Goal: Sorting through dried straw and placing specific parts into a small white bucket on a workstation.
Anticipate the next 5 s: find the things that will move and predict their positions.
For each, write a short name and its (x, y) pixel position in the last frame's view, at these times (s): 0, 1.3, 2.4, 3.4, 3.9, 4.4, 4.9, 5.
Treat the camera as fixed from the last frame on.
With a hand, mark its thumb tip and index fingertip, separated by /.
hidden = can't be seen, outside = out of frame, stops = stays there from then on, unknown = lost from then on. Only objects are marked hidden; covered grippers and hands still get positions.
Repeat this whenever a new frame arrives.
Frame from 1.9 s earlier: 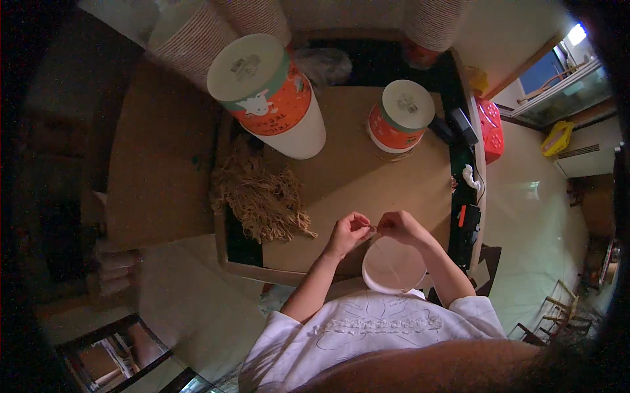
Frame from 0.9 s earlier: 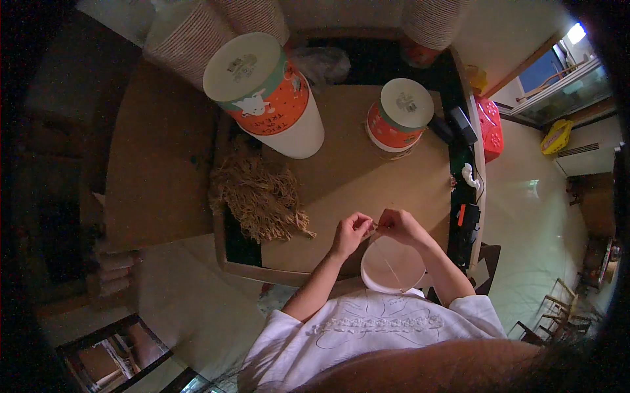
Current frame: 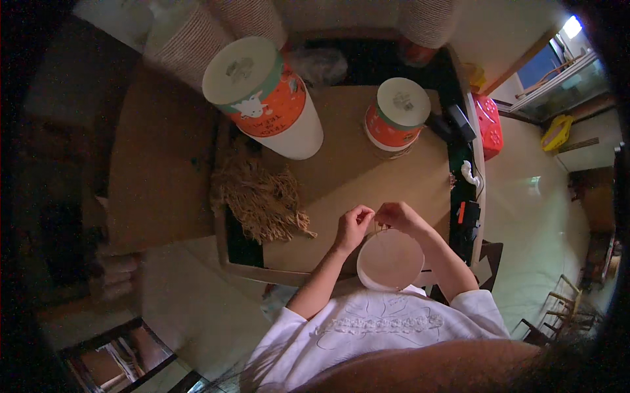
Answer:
orange and green paper bucket: (390, 260) (384, 263) (388, 263) (385, 263) (396, 244) (411, 111) (378, 83) (375, 83)
left hand: (372, 214)/(371, 213) (372, 218)/(372, 218) (370, 212)/(369, 212) (355, 235)/(353, 230) (381, 246)/(390, 233) (369, 204)/(371, 193) (365, 192)/(365, 185) (366, 190)/(366, 184)
right hand: (379, 217)/(379, 221) (382, 223)/(382, 229) (382, 223)/(382, 226) (400, 231)/(399, 231) (415, 214)/(400, 190) (478, 145)/(485, 133) (455, 118)/(462, 107) (453, 118)/(459, 106)

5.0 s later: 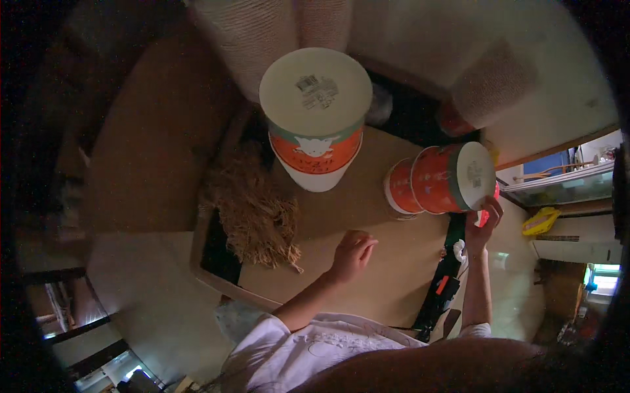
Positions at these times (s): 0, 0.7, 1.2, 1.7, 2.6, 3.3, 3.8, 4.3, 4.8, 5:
orange and green paper bucket: (450, 179) (430, 177) (429, 179) (437, 187) stops
orange and green paper bucket: (316, 112) (316, 112) (316, 112) (316, 112) (316, 112) (316, 112) (316, 112) (303, 111) (319, 98) (308, 80)
left hand: (370, 246)/(373, 242) (371, 242)/(374, 238) (370, 243)/(375, 239) (385, 226)/(391, 217) (384, 221)/(383, 212) (383, 217)/(385, 211) (342, 211)/(342, 203) (268, 136)/(269, 136) (266, 125)/(266, 125) (248, 114)/(251, 111)
right hand: (474, 209)/(486, 203) (455, 211)/(461, 202) (448, 214)/(454, 202) (429, 227)/(430, 218) (416, 230)/(415, 212) (408, 234)/(409, 218) (401, 222)/(399, 213) (365, 143)/(360, 139) (371, 125)/(372, 134) (385, 121)/(379, 127)

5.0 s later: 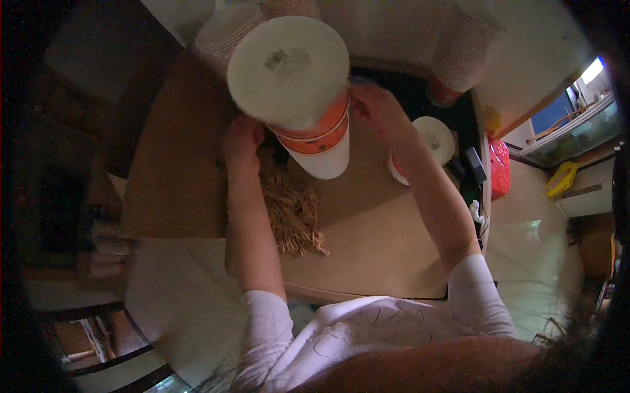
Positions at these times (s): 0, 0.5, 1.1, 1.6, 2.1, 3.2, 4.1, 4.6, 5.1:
orange and green paper bucket: (292, 79) (392, 216) (393, 234) (392, 234) (395, 235) (397, 234) (397, 234) (391, 235) (392, 236)
piece of brown twine: hidden hidden (305, 211) (367, 283) (383, 284) (382, 273) (378, 276) (373, 276) (371, 277)
left hand: (254, 114)/(256, 112) (295, 216)/(292, 213) (313, 217)/(311, 218) (365, 292)/(365, 289) (351, 295)/(349, 294) (380, 259)/(377, 265) (371, 227)/(369, 226) (361, 210)/(366, 204) (363, 214)/(371, 207)
right hand: (356, 93)/(353, 99) (416, 248)/(418, 241) (416, 268)/(415, 261) (376, 280)/(371, 284) (420, 249)/(415, 251) (388, 268)/(386, 269) (377, 229)/(378, 232) (374, 219)/(375, 221) (373, 218)/(373, 218)

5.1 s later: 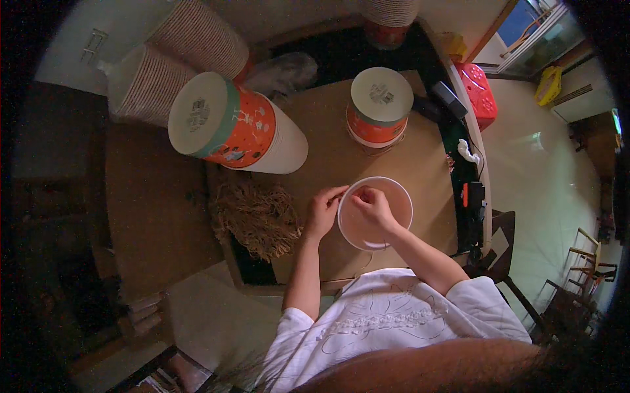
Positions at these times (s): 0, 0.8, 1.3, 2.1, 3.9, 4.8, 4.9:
orange and green paper bucket: (375, 213) (391, 212) (393, 236) (390, 243) (387, 250) stops
piece of brown twine: (370, 258) (351, 206) (369, 202) (374, 206) (372, 212) stops
left hand: (340, 198)/(345, 188) (349, 199)/(352, 199) (365, 204)/(366, 199) (373, 211)/(372, 206) (369, 212)/(370, 207) stops
right hand: (352, 198)/(353, 198) (340, 232)/(342, 226) (372, 202)/(377, 201) (380, 200)/(377, 198) (376, 211)/(378, 208) (377, 210)/(378, 207) (376, 215)/(376, 211)

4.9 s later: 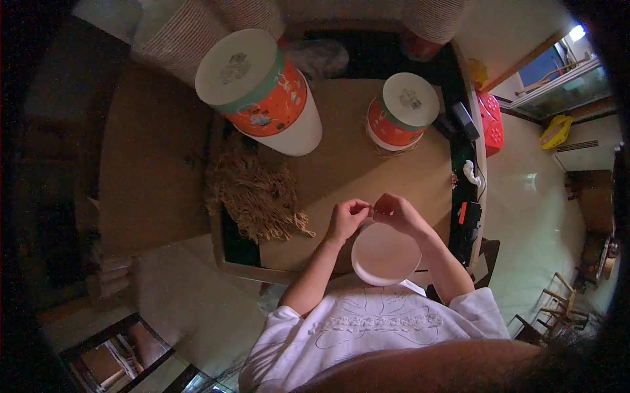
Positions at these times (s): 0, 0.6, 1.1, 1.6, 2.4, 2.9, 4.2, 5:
piece of brown twine: (371, 212) (372, 217) (376, 216) (371, 214) (370, 212) (385, 214) (383, 221) (398, 222)
left hand: (367, 209)/(369, 207) (365, 215)/(366, 214) (373, 217)/(372, 212) (367, 217)/(368, 207) (366, 203)/(366, 202) (375, 198)/(374, 195) (381, 217)/(378, 215) (370, 206)/(369, 202)
right hand: (379, 214)/(380, 210) (378, 219)/(381, 218) (381, 215)/(380, 218) (377, 219)/(378, 216) (378, 213)/(380, 212) (382, 201)/(381, 209) (387, 219)/(386, 226) (398, 224)/(398, 228)

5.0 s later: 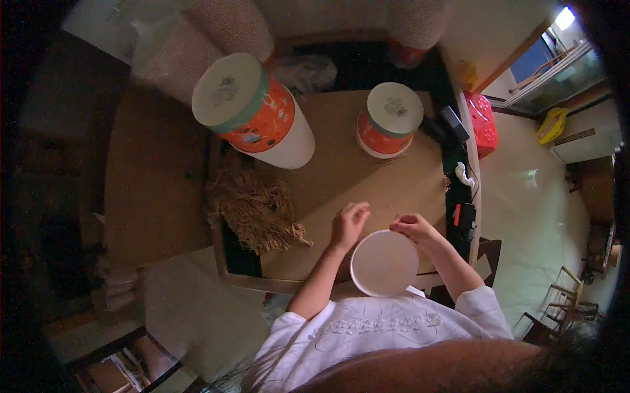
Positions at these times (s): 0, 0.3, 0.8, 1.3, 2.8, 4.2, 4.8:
orange and green paper bucket: (384, 263) (370, 237) (365, 245) (365, 242) (382, 245) stops
piece of brown twine: (392, 227) (405, 241) (453, 235) (438, 255) (378, 251) (368, 240) (365, 222)
left hand: (364, 213)/(362, 209) (334, 236)/(333, 236) (331, 242)/(330, 239) (338, 225)/(339, 218) (370, 247)/(372, 242) (363, 240)/(361, 238) (354, 212)/(358, 206)
right hand: (392, 229)/(392, 233) (409, 234)/(408, 236) (501, 214)/(496, 210) (501, 218)/(497, 216) (383, 253)/(384, 249) (370, 241)/(371, 245) (367, 220)/(366, 223)

